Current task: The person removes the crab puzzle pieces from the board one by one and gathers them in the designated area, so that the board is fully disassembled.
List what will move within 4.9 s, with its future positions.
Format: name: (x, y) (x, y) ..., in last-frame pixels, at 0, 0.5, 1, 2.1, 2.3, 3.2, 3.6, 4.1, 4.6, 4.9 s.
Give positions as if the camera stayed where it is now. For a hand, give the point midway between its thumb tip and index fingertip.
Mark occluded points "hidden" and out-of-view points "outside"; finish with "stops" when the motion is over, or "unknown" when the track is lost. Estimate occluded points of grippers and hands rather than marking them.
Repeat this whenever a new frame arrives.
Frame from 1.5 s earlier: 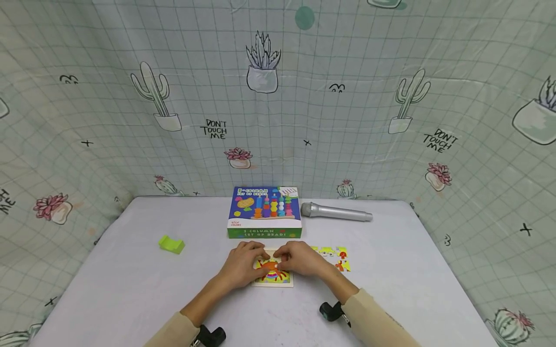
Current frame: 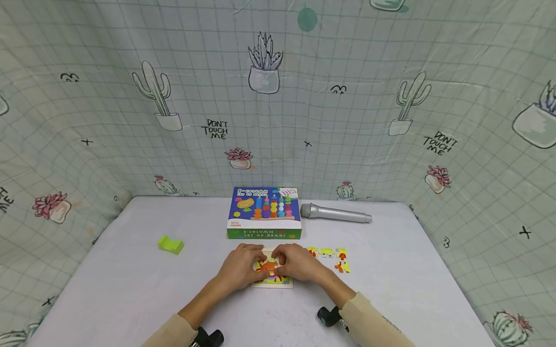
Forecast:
orange crab body puzzle piece: (271, 267) (271, 267) (272, 265) (281, 262) (289, 261) (330, 266) stops
right hand: (275, 264) (275, 264) (276, 263) (283, 254) (291, 253) (330, 258) stops

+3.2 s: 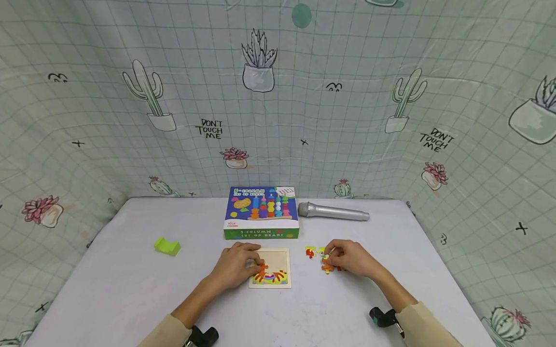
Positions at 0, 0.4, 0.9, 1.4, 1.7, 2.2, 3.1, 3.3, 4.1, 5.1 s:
right hand: (328, 257) (328, 257) (328, 257) (327, 256) (327, 256) (326, 256) (315, 257) (306, 258) (271, 263) (266, 263)

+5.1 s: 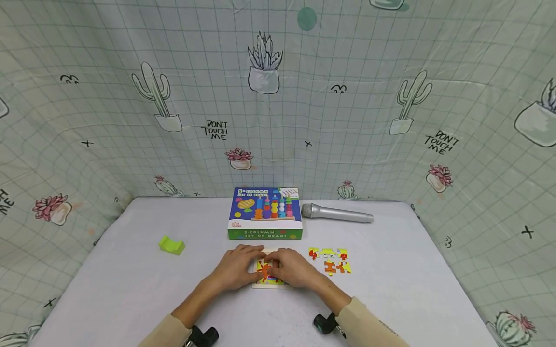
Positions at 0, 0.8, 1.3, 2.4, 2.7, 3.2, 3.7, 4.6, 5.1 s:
yellow and orange crab side puzzle piece: (263, 268) (263, 267) (263, 267) (271, 265) (283, 262) (301, 263) (310, 266) stops
right hand: (269, 264) (268, 264) (268, 264) (277, 259) (289, 257) (306, 258) (315, 261) stops

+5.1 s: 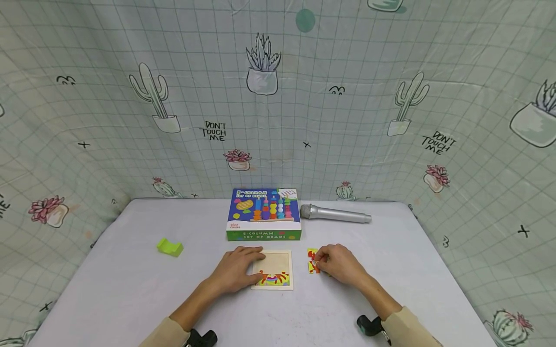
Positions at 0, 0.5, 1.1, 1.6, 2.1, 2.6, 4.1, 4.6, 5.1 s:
right hand: (319, 262) (318, 262) (317, 263) (315, 263) (295, 267) (287, 275) stops

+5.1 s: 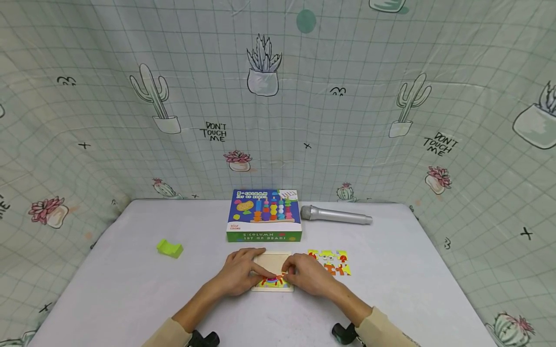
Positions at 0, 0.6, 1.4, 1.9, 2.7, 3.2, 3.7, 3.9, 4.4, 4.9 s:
corner puzzle piece with crab legs: (283, 281) (284, 282) (332, 285) (347, 287) stops
right hand: (287, 273) (286, 272) (333, 275) (346, 276) (346, 277) (346, 276) (345, 275) (335, 273) (294, 272) (280, 279)

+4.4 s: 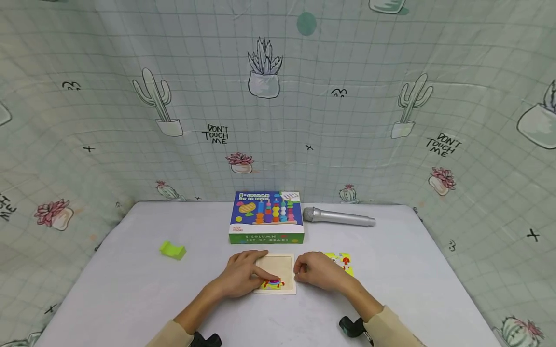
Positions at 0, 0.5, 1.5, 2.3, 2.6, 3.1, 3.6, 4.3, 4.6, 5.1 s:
puzzle piece with rainbow stripes: (275, 284) (275, 284) (275, 284) (273, 284) (274, 284) (282, 281) (305, 279) (330, 276) (332, 279) (335, 285)
right hand: (296, 274) (283, 281) (284, 277) (280, 278) (278, 279) (287, 276) (308, 273) (331, 268) (332, 271) (334, 279)

